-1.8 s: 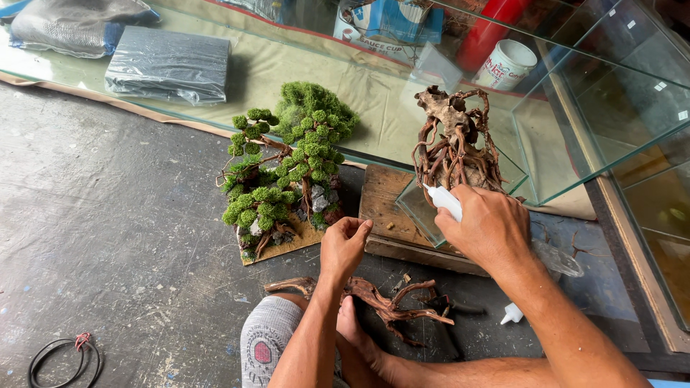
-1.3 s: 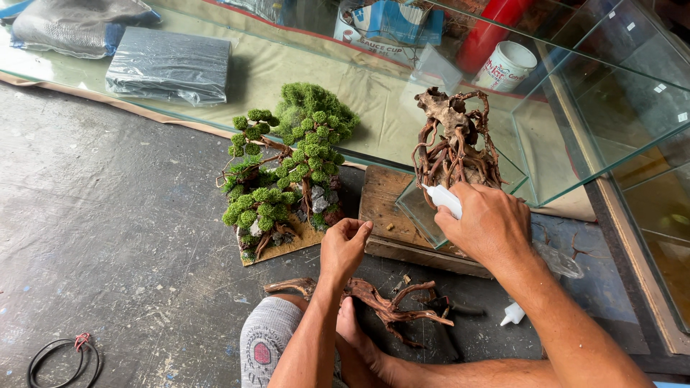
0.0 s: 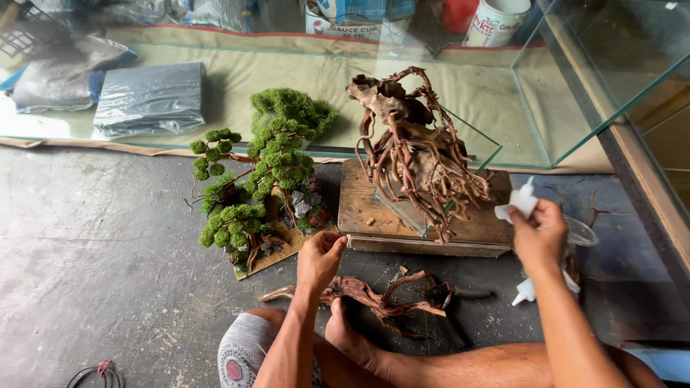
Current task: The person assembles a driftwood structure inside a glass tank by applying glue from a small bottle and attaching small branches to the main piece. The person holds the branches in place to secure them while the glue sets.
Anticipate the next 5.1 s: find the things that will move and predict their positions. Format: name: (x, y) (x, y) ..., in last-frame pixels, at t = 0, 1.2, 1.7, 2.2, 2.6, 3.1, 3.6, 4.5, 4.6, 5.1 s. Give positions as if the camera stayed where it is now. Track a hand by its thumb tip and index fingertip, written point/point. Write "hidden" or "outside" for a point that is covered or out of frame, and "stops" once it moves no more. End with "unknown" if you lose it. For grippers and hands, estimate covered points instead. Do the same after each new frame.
small white glue bottle: (523, 202) (523, 218) stops
thin curved driftwood twig: hidden hidden hidden hidden hidden hidden (471, 217) (519, 219) (524, 222) (450, 266)
left hand: (345, 237)/(343, 243) (416, 199)/(406, 197) (366, 266)/(359, 274) (368, 271)/(362, 278) (368, 272)/(363, 280) (369, 274)/(362, 281) (369, 275)/(363, 282) (370, 274)/(364, 281) (373, 269)/(367, 279) (443, 268)/(440, 258)
right hand: (508, 209)/(523, 200) (489, 242)/(509, 225) (465, 249)/(467, 234) (467, 246)/(465, 241) (477, 246)/(470, 233) (466, 249)/(473, 237) (475, 229)/(476, 221) (520, 236)/(518, 230) (525, 242)/(520, 237) (450, 288)/(443, 277)

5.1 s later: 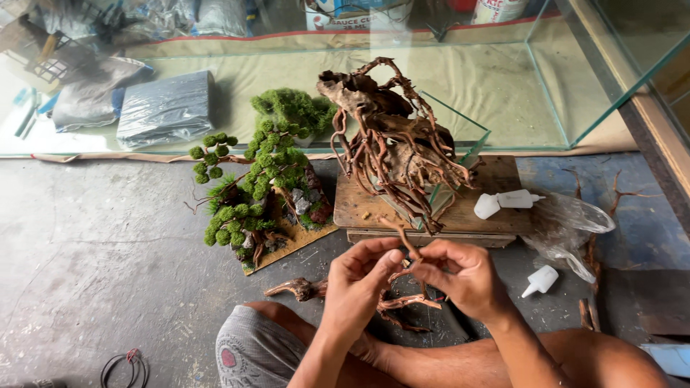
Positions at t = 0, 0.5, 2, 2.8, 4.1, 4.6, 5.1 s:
thin curved driftwood twig: (413, 252) (385, 262) (323, 145) (322, 133) stops
left hand: (401, 255)/(403, 245) (388, 264)/(388, 264) (321, 141)/(328, 140) (318, 126)/(326, 126) (322, 126)/(328, 124) (317, 124)/(323, 122) (317, 128)/(324, 128)
right hand: (414, 274)/(409, 263) (394, 283)/(397, 285) (413, 283)/(409, 279) (411, 283)/(408, 279) (407, 286)/(404, 283) stops

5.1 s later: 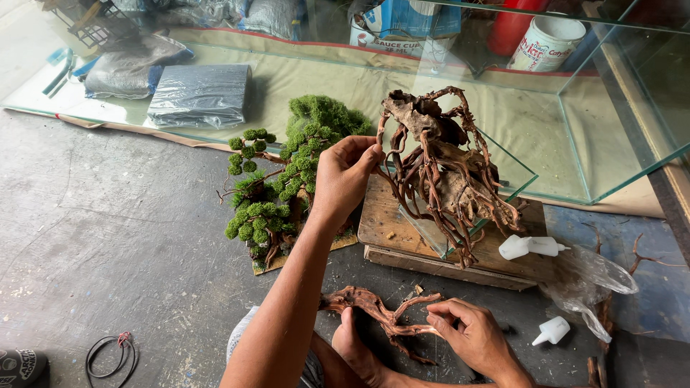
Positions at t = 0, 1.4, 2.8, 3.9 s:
thin curved driftwood twig: (379, 148) (397, 151) (387, 142) (374, 146)
left hand: (379, 146)/(384, 147) (398, 153)/(399, 152) (385, 138)/(392, 136) (373, 144)/(379, 142)

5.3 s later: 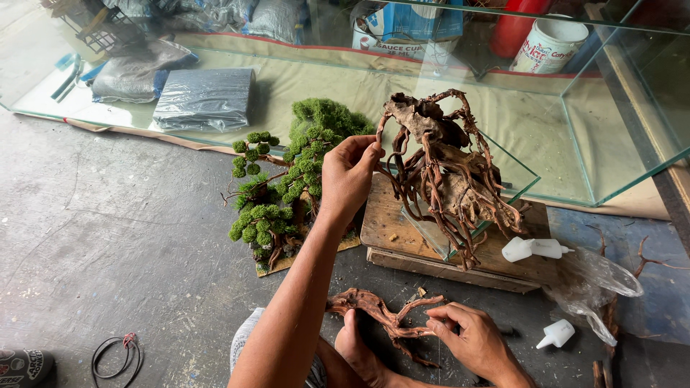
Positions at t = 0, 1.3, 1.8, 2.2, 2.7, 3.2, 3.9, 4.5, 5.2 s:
thin curved driftwood twig: (379, 147) (380, 147) (388, 148) (395, 148) (396, 146) (394, 146) (393, 142) (396, 140) (393, 135)
left hand: (379, 144)/(383, 142) (379, 144)/(385, 140) (388, 143)/(392, 140) (395, 142)/(398, 139) (396, 142)/(399, 139) (396, 141)/(388, 119) (396, 141)/(389, 116) (398, 135)/(394, 114) (393, 125)/(393, 116)

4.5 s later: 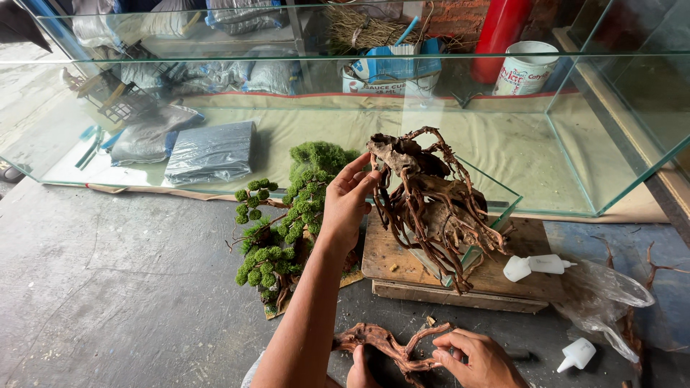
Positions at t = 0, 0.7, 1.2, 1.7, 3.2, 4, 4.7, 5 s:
thin curved driftwood twig: (376, 178) (373, 174) (373, 175) (373, 181) (376, 187) (363, 192) (334, 286) (359, 305)
tiny tan wad of fiber: (394, 267) (394, 267) (394, 267) (394, 267) (394, 267) (394, 267) (391, 292) (389, 305)
left hand: (376, 174)/(373, 155) (370, 166)/(371, 157) (373, 167)/(371, 157) (374, 180)/(369, 156) (384, 181)/(371, 172) (365, 185)/(367, 181) (331, 277)/(332, 273) (365, 302)/(367, 293)
right hand: (439, 354)/(437, 351) (438, 353)/(437, 350) (438, 354)/(436, 349) (438, 355)/(437, 349) (456, 342)/(455, 340) (432, 342)/(431, 339) (402, 284)/(399, 286) (394, 307)/(394, 297)

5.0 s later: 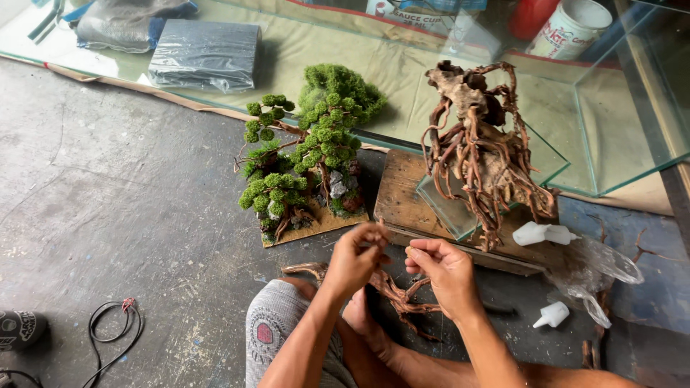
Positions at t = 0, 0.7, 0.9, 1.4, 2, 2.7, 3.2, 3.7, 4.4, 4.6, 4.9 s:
thin curved driftwood twig: (379, 246) (403, 262) (402, 262) (403, 268) (401, 274) (398, 294) (398, 291) (394, 279) (400, 242) (398, 229) (394, 233)
tiny tan wad of fiber: (409, 250) (416, 264) (413, 263) hidden hidden hidden hidden hidden hidden hidden hidden
left hand: (386, 243)/(390, 235) (413, 263)/(413, 262) (412, 261)/(413, 260) (411, 270)/(408, 277) (411, 269)/(408, 279) (415, 272)/(412, 281) (408, 261)/(409, 269) (406, 255)/(403, 260) (415, 217)/(411, 220) (410, 218)/(406, 219) (403, 211)/(406, 205)
right hand: (411, 253)/(412, 243) (416, 267)/(424, 251) (416, 267)/(424, 248) (418, 278)/(421, 260) (415, 281)/(417, 254) (419, 284)/(416, 261) (415, 271)/(415, 254) (433, 281)/(431, 280) (453, 300)/(448, 294) (451, 300)/(449, 299) (449, 297)/(453, 310)

